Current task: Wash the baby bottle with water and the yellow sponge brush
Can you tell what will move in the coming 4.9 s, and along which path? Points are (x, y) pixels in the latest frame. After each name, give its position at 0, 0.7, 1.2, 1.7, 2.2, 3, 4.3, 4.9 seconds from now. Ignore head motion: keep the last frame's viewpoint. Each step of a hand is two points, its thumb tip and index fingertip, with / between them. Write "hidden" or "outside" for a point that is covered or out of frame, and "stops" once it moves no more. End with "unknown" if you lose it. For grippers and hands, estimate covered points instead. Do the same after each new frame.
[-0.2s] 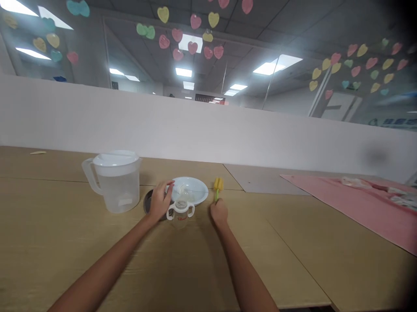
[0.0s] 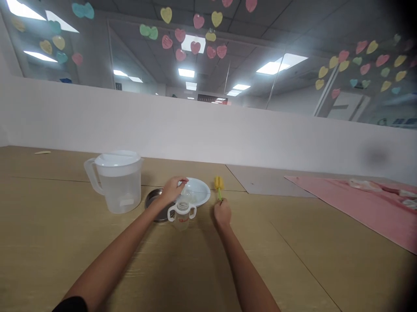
yellow sponge brush with green handle: (220, 192) (218, 188) (217, 187) (219, 181) (204, 181) (201, 182) (201, 184) (197, 191)
clear nipple with weighted straw: hidden hidden hidden (185, 186) (187, 180) (175, 175) (177, 173) (180, 175)
left hand: (184, 182)/(188, 182) (184, 199)/(187, 198) (183, 193)/(182, 192) (188, 183)/(192, 184) (196, 177)/(192, 179) (175, 171)/(174, 181) (182, 175)/(175, 167) (190, 177)/(187, 175)
right hand: (221, 202)/(219, 201) (220, 199)/(217, 197) (220, 198)/(217, 196) (221, 195)/(219, 192) (209, 195)/(207, 196) (209, 195)/(207, 197) (209, 196)/(207, 200) (206, 199)/(205, 197)

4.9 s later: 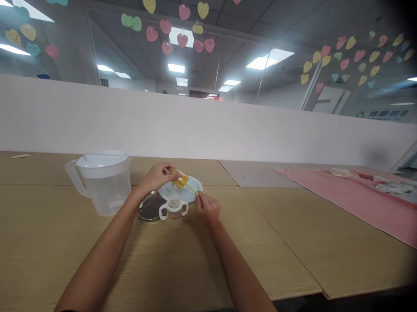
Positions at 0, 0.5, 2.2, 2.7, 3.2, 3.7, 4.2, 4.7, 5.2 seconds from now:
yellow sponge brush with green handle: (188, 186) (183, 186) (192, 181) (192, 180) (204, 174) (195, 176) (195, 177) stops
clear nipple with weighted straw: (169, 172) (158, 169) (147, 194) stops
small clear bottle cap: hidden hidden hidden (173, 177) (162, 178) (156, 203) hidden hidden hidden
white bottle collar ring: (178, 185) (178, 185) (178, 185) (178, 185) (178, 185) (178, 185) (179, 186) (179, 186) (177, 170)
left hand: (180, 173)/(178, 171) (162, 171)/(162, 166) (177, 197)/(175, 201) (177, 179)/(178, 179) (164, 182)/(163, 180) (157, 197)/(157, 197) (179, 191)/(180, 187) (178, 188)/(179, 184) (181, 174)/(177, 169)
right hand: (198, 194)/(197, 192) (194, 194)/(195, 192) (201, 191)/(200, 191) (201, 191)/(200, 189) (208, 187)/(206, 186) (204, 189)/(203, 189) stops

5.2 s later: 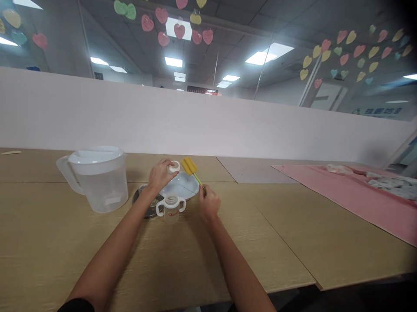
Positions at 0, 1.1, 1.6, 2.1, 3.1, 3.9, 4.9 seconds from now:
yellow sponge brush with green handle: (195, 175) (201, 170) (194, 173) (194, 173) (192, 173) (186, 183) (192, 176)
clear baby bottle with white handles: (171, 208) (171, 208) (171, 208) (171, 208) (168, 169) (170, 171) (155, 169)
white bottle collar ring: (174, 166) (150, 191) (149, 192) (153, 202) stops
left hand: (178, 170)/(174, 165) (148, 193)/(148, 190) (146, 197)/(153, 193) (149, 198)/(153, 192) (171, 177)/(174, 163) (174, 173)/(183, 173) (159, 172)/(171, 167)
right hand: (202, 185)/(201, 188) (206, 183)/(203, 182) (202, 185)/(201, 185) (201, 186)/(201, 185) (200, 188)/(198, 186) (193, 190)/(192, 192) (203, 188)/(201, 189)

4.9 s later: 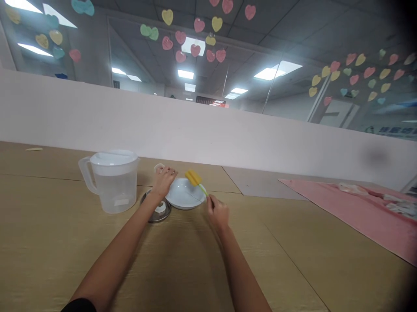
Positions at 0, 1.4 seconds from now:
yellow sponge brush with green handle: (199, 185) (206, 195)
clear baby bottle with white handles: (164, 175) (187, 213)
left hand: (168, 178)/(179, 174) (185, 221)/(195, 206)

